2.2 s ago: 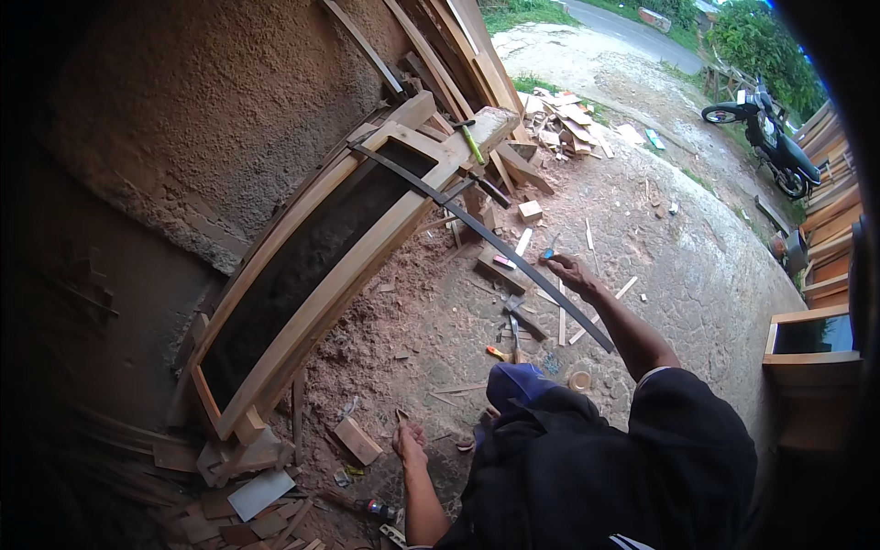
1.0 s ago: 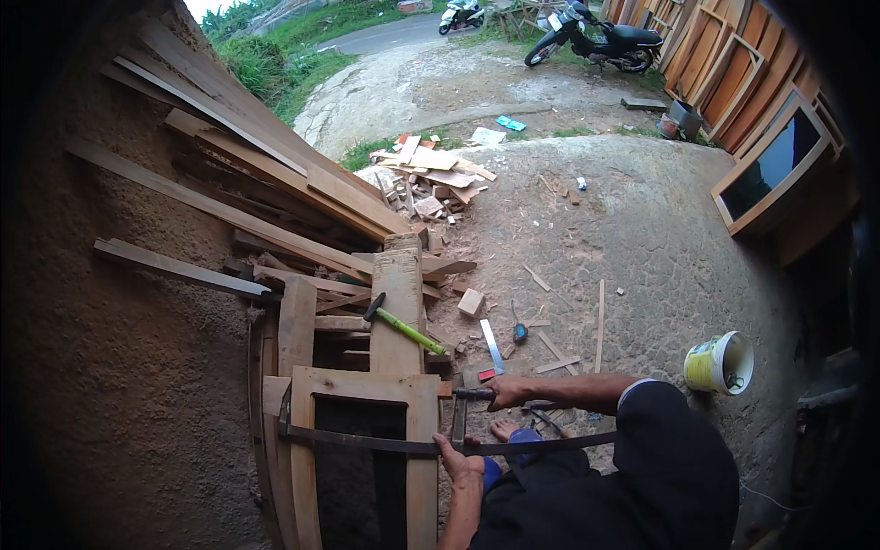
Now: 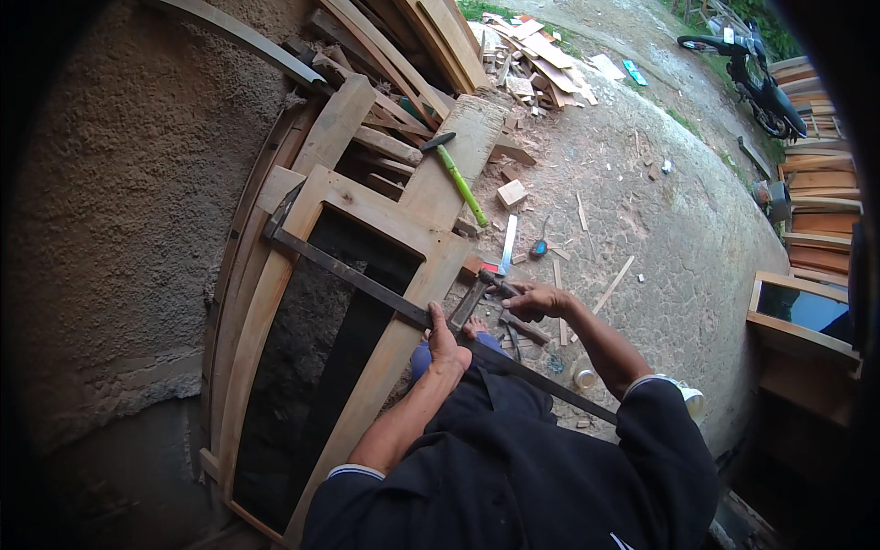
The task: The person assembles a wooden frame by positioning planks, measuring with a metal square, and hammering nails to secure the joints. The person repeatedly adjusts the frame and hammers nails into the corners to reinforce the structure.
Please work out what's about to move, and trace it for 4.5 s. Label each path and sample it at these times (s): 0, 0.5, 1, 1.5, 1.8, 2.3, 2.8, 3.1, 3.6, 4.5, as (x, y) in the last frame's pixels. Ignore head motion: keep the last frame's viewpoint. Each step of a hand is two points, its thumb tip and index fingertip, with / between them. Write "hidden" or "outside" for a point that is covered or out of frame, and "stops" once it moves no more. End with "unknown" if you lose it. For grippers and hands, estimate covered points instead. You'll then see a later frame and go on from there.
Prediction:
long metal bar clamp: (429, 319) (424, 317) (419, 312) (420, 312) (422, 312) (424, 312) (431, 303) (422, 225) (444, 165) (431, 159)
left hand: (429, 302)/(454, 310) (427, 299)/(454, 308) (427, 300)/(454, 310) (427, 299)/(453, 308) (431, 299)/(455, 307) (441, 296)/(456, 302) (447, 283)/(463, 288) (435, 211)/(456, 213) (409, 297)/(399, 276) (387, 429)/(392, 420)
right hand: (501, 305)/(490, 293) (496, 305)/(493, 274) (500, 308)/(495, 278) (504, 302)/(501, 277) (510, 306)/(512, 285) (529, 300)/(527, 292) (537, 306)/(530, 293) (510, 304)/(513, 283) (488, 188)/(495, 181) (482, 177)/(488, 154)

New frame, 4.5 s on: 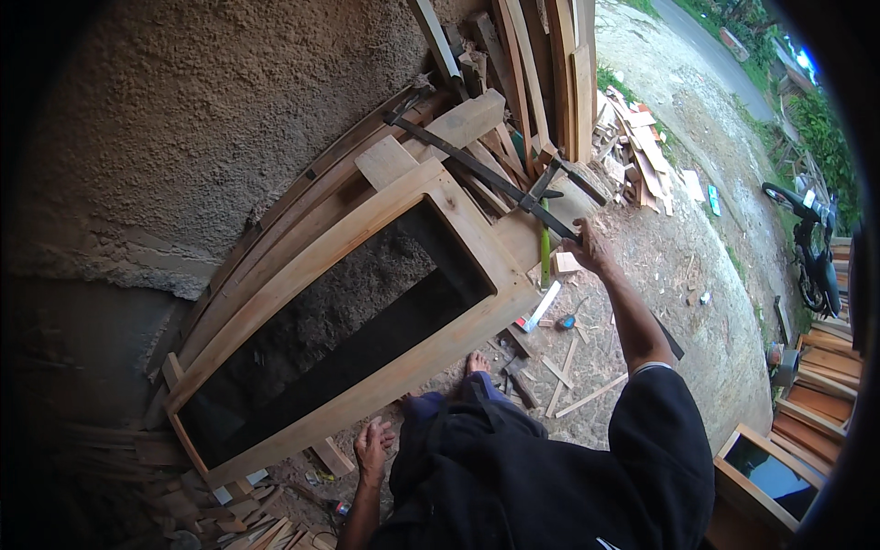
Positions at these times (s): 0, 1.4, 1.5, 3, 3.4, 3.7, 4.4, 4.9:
wooden frame with glass pane: (337, 323) (270, 379) (269, 378) (248, 477) (220, 462) (192, 428) (300, 320) (317, 319)
left hand: (372, 423)/(378, 417) (294, 450)/(306, 432) (293, 451)/(306, 432) (212, 521)/(219, 483) (129, 543)/(116, 510) unknown
right hand: (564, 241)/(576, 224) (295, 274)/(300, 260) (289, 278)/(300, 265) (313, 531)/(270, 479) outside/(313, 506) (330, 522)/(332, 442) (364, 400)/(373, 384) (363, 385)/(370, 381)

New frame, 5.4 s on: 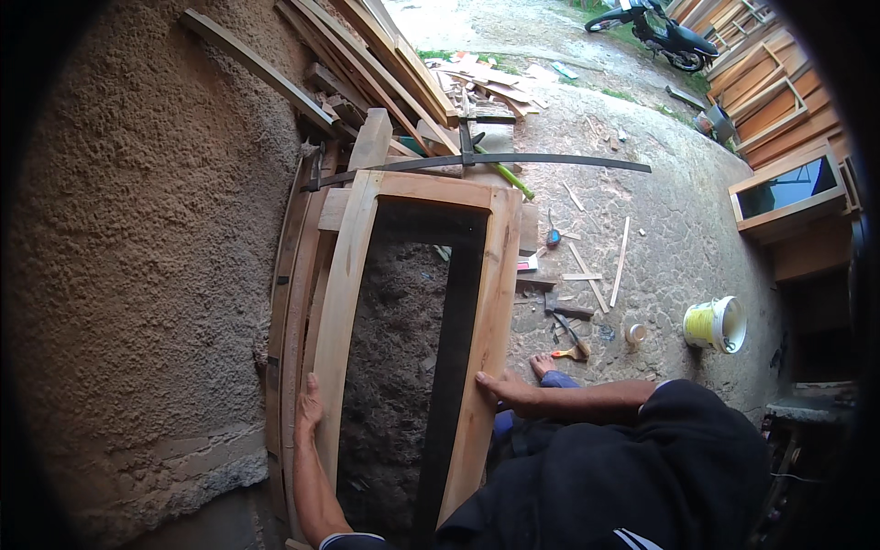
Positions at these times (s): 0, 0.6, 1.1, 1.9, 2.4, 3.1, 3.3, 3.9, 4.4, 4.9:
wooden frame with glass pane: (403, 357) (402, 361) (401, 357) (421, 328) (410, 343) (399, 359) (400, 360) (402, 358) (396, 369) (396, 369)
short flat wooden plank: (424, 223) (424, 223) (424, 223) (424, 223) (434, 228) (428, 225) (414, 224) (327, 201) stops
left hand: (310, 372)/(289, 375) (318, 366)/(305, 363) (377, 231)/(349, 229) (480, 263)/(447, 252) (508, 293)/(472, 267) (315, 271)/(321, 305) (316, 270)/(322, 301) (311, 272)/(316, 298) (446, 279)/(436, 277) (518, 255)/(510, 251)
right hand: (477, 375)/(478, 377) (490, 375)/(495, 373) (556, 290)/(548, 288) (535, 190)/(534, 187) (528, 225)/(501, 236) (523, 228)/(496, 233) (519, 230)/(491, 236) (518, 220)/(517, 222) (522, 179)/(529, 172) (524, 176)/(542, 174)

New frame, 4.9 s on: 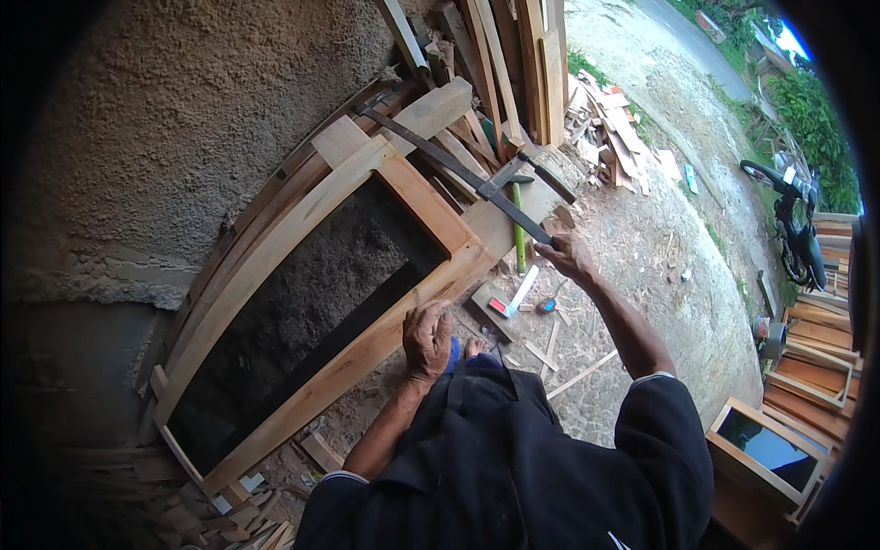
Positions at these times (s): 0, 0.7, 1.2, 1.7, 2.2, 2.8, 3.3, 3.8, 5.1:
long metal bar clamp: (492, 194) (440, 296) (438, 311) (434, 317) (435, 322) (428, 316) stops
left hand: (447, 315)/(446, 304) (441, 289)/(471, 295) (444, 311)/(468, 316) (443, 318)/(465, 321) (442, 318)/(463, 329) (435, 305)/(446, 318) (437, 307)/(445, 322) (437, 308)/(447, 324) (508, 296)/(488, 291)
right hand: (535, 247)/(557, 257) (500, 381)/(516, 382) (485, 388)/(504, 390) (482, 392)/(502, 394) (477, 393)/(493, 395) (481, 394)/(491, 393) (530, 340)/(526, 341) (526, 336)/(521, 340) (495, 327)/(509, 313)

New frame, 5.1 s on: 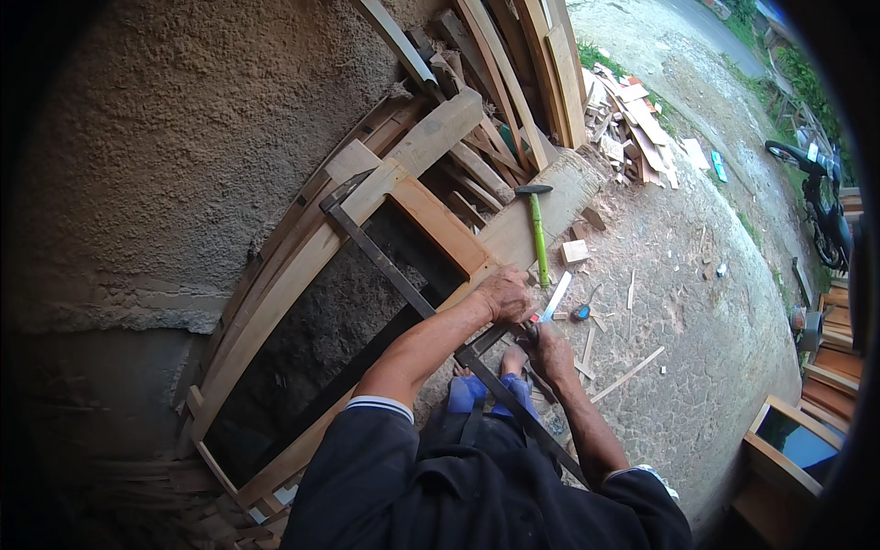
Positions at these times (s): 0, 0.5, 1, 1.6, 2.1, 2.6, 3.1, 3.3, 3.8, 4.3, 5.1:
long metal bar clamp: (451, 338) (457, 347) (460, 350) stops
left hand: (533, 312)/(513, 307) (437, 202)/(429, 183) (353, 178)/(342, 185) (353, 179)/(346, 199) (349, 177)/(341, 196) (348, 179)/(339, 197) (348, 178)/(340, 197) (350, 175)/(342, 193) (350, 176)/(341, 196) (350, 180)/(344, 201) (346, 165)/(335, 166)
right hand: (521, 344)/(535, 328) (527, 349)/(541, 331) (534, 354)/(544, 350) (530, 360)/(535, 359) (529, 367)/(532, 360) (530, 365)/(535, 363) (533, 368)/(539, 364) (530, 357)/(538, 349) (530, 365)/(536, 366) (535, 362)/(541, 366) (542, 424)/(564, 409)

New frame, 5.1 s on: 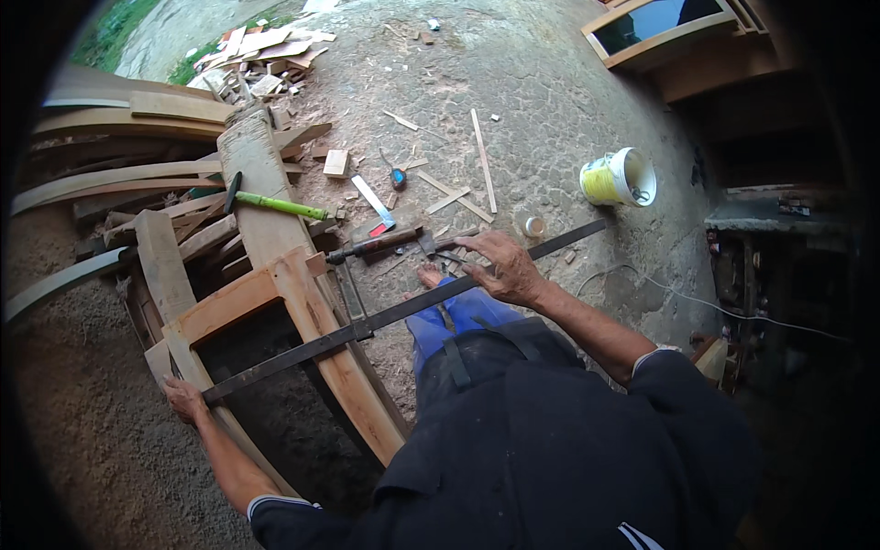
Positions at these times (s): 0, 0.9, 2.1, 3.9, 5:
long metal bar clamp: (378, 320) (529, 235) stops
left hand: (167, 372)/(168, 382) (507, 340)/(512, 318) (569, 353)/(551, 353) (509, 327)/(523, 305) (456, 385)/(466, 369)
right hand: (469, 271)/(461, 242) (540, 315)/(537, 310) (534, 264)/(533, 260) (540, 312)/(538, 310) (493, 387)/(485, 381)

